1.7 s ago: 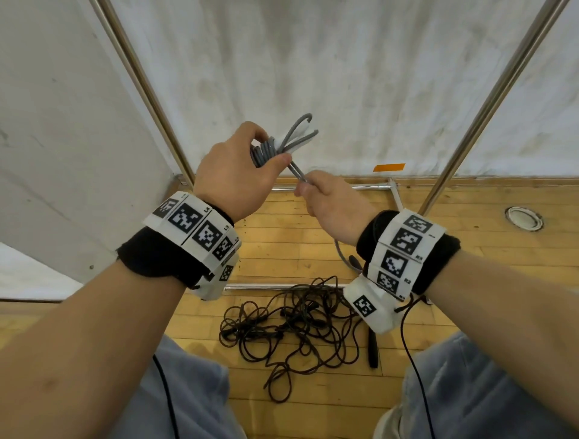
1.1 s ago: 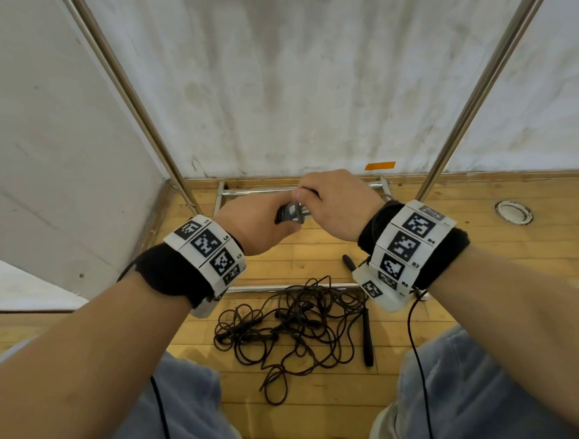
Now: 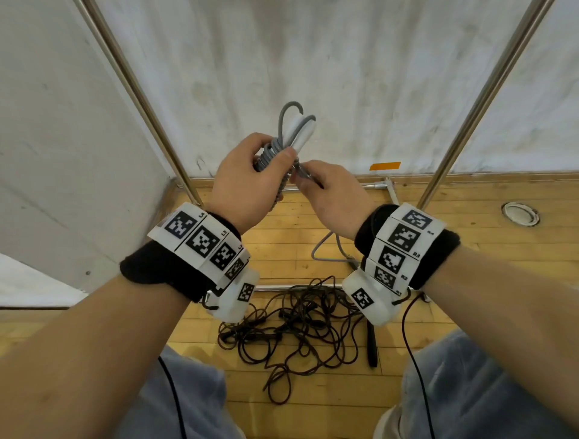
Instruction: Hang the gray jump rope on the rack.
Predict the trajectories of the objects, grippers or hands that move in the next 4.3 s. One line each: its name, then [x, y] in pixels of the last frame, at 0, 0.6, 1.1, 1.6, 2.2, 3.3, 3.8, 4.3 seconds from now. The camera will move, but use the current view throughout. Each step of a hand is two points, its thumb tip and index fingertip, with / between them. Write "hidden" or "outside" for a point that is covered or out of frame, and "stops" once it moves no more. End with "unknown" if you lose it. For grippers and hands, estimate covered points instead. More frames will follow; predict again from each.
gray jump rope with white handles: [274, 158] [271, 169] [284, 209] [298, 205] [286, 172] [301, 201] [291, 173] [270, 174]
left hand: [290, 147]/[287, 150] [284, 167]/[269, 158] [297, 219]/[298, 200] [318, 214]/[312, 205] [307, 159]/[303, 170] [325, 211]/[303, 205] [320, 170]/[301, 186] [290, 174]/[266, 180]
right hand: [297, 172]/[297, 189] [298, 196]/[311, 211] [292, 189]/[305, 202] [298, 177]/[311, 190] [309, 162]/[306, 182] [301, 170]/[309, 177] [309, 165]/[304, 171] [298, 193]/[307, 204]

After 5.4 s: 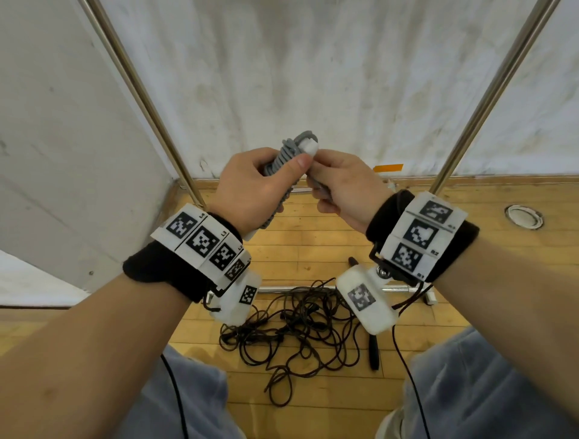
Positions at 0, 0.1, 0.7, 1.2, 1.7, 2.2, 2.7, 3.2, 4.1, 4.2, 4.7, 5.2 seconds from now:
gray jump rope with white handles: [283, 163] [280, 161] [288, 187] [282, 183] [285, 192] [292, 200] [291, 206] [294, 203] [293, 204] [297, 202] [300, 212] [297, 208]
left hand: [307, 154]/[295, 173] [302, 156]/[287, 175] [313, 186]/[297, 167] [306, 177]/[291, 170] [313, 185]/[308, 180] [295, 158]/[300, 178] [308, 162]/[309, 179] [297, 156]/[308, 169] [298, 152]/[300, 169] [307, 154]/[303, 171] [304, 161]/[309, 178] [296, 159]/[298, 174]
right hand: [306, 159]/[296, 170] [306, 166]/[303, 180] [311, 194]/[311, 203] [312, 188]/[312, 207] [313, 182]/[318, 192] [311, 176]/[313, 167] [316, 161]/[309, 158] [316, 161]/[309, 174] [318, 150]/[304, 141] [325, 144]/[320, 136] [318, 158]/[313, 157] [313, 163]/[301, 144]

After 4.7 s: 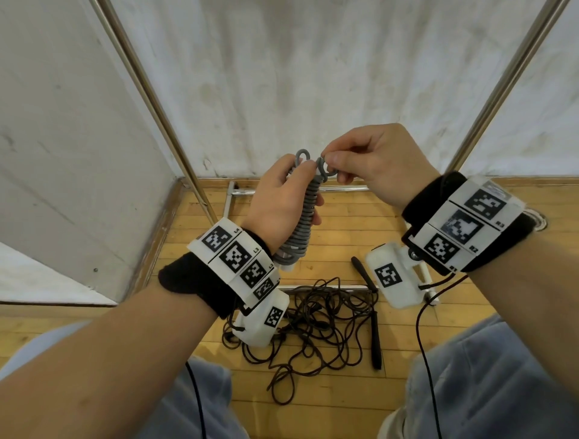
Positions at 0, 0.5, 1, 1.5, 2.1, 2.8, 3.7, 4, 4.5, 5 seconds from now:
gray jump rope with white handles: [307, 210] [304, 207] [301, 206] [306, 204] [299, 197] [301, 201] [301, 181] [299, 182] [282, 204] [297, 182]
left hand: [312, 160]/[317, 176] [303, 157]/[305, 172] [301, 154]/[308, 168] [304, 150]/[311, 165] [312, 157]/[312, 170] [308, 155]/[308, 168] [325, 167]/[316, 161] [324, 172]/[316, 172] [308, 172]/[301, 177] [319, 173]/[313, 166]
right hand: [325, 156]/[321, 156] [320, 162]/[309, 143] [322, 160]/[308, 136] [317, 150]/[314, 153] [321, 161]/[316, 159] [317, 161]/[315, 159] [322, 161]/[322, 154] [321, 164]/[314, 159] [332, 150]/[330, 159] [315, 172]/[327, 190]

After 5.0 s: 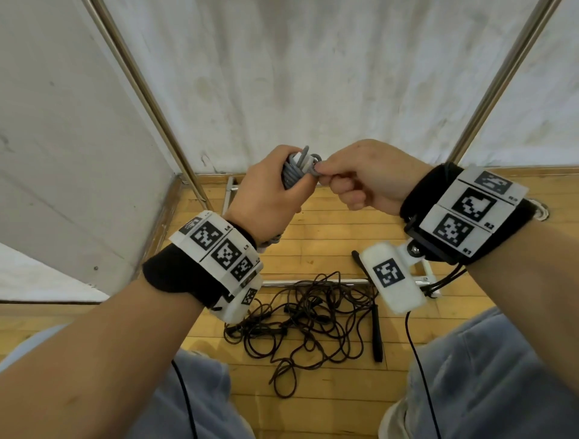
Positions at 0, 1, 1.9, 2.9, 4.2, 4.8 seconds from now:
gray jump rope with white handles: [293, 176] [286, 188] [293, 202] [306, 180] [291, 168] [292, 168]
left hand: [315, 165]/[309, 159] [304, 157]/[304, 173] [295, 149]/[305, 171] [296, 157]/[311, 181] [301, 152]/[304, 145] [311, 157]/[301, 140]
right hand: [311, 165]/[323, 183] [319, 176]/[314, 189] [309, 147]/[306, 161] [301, 177]/[302, 155] [307, 146]/[304, 154] [310, 143]/[313, 152]

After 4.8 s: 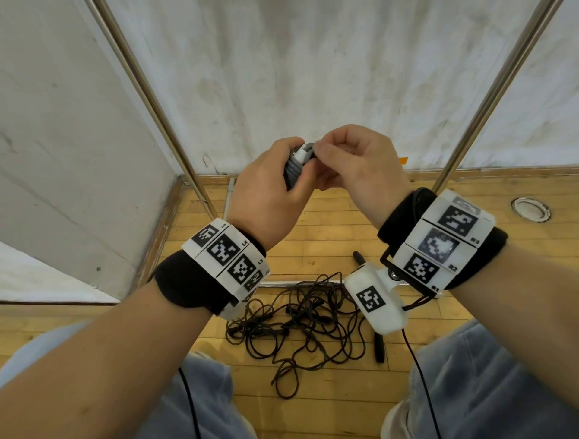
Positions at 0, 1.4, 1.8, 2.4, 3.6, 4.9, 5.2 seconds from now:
gray jump rope with white handles: [295, 169] [291, 176] [282, 201] [296, 213] outside outside outside
left hand: [314, 158]/[304, 141] [314, 159]/[311, 175] [291, 146]/[303, 175] [313, 164]/[315, 146] outside unknown
right hand: [313, 145]/[316, 153] [315, 176]/[323, 206] [308, 174]/[323, 201] [323, 137]/[318, 153] unknown

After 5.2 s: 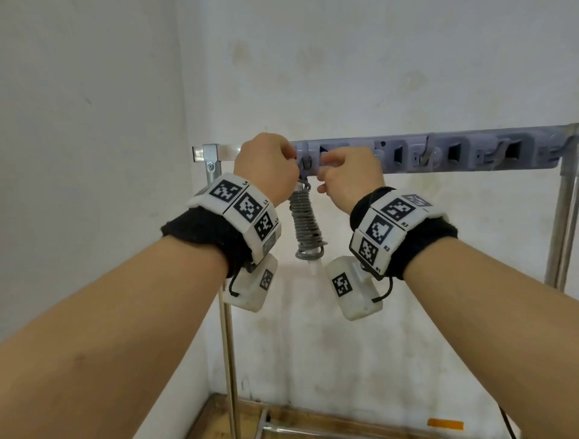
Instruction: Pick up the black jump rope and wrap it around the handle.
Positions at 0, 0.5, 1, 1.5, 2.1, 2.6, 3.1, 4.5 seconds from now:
left hand: [286, 155]/[298, 155] [323, 411]/[330, 399] outside outside outside outside outside outside
right hand: [321, 168]/[315, 166] [352, 384]/[349, 397] outside outside outside outside outside [403, 418]/outside

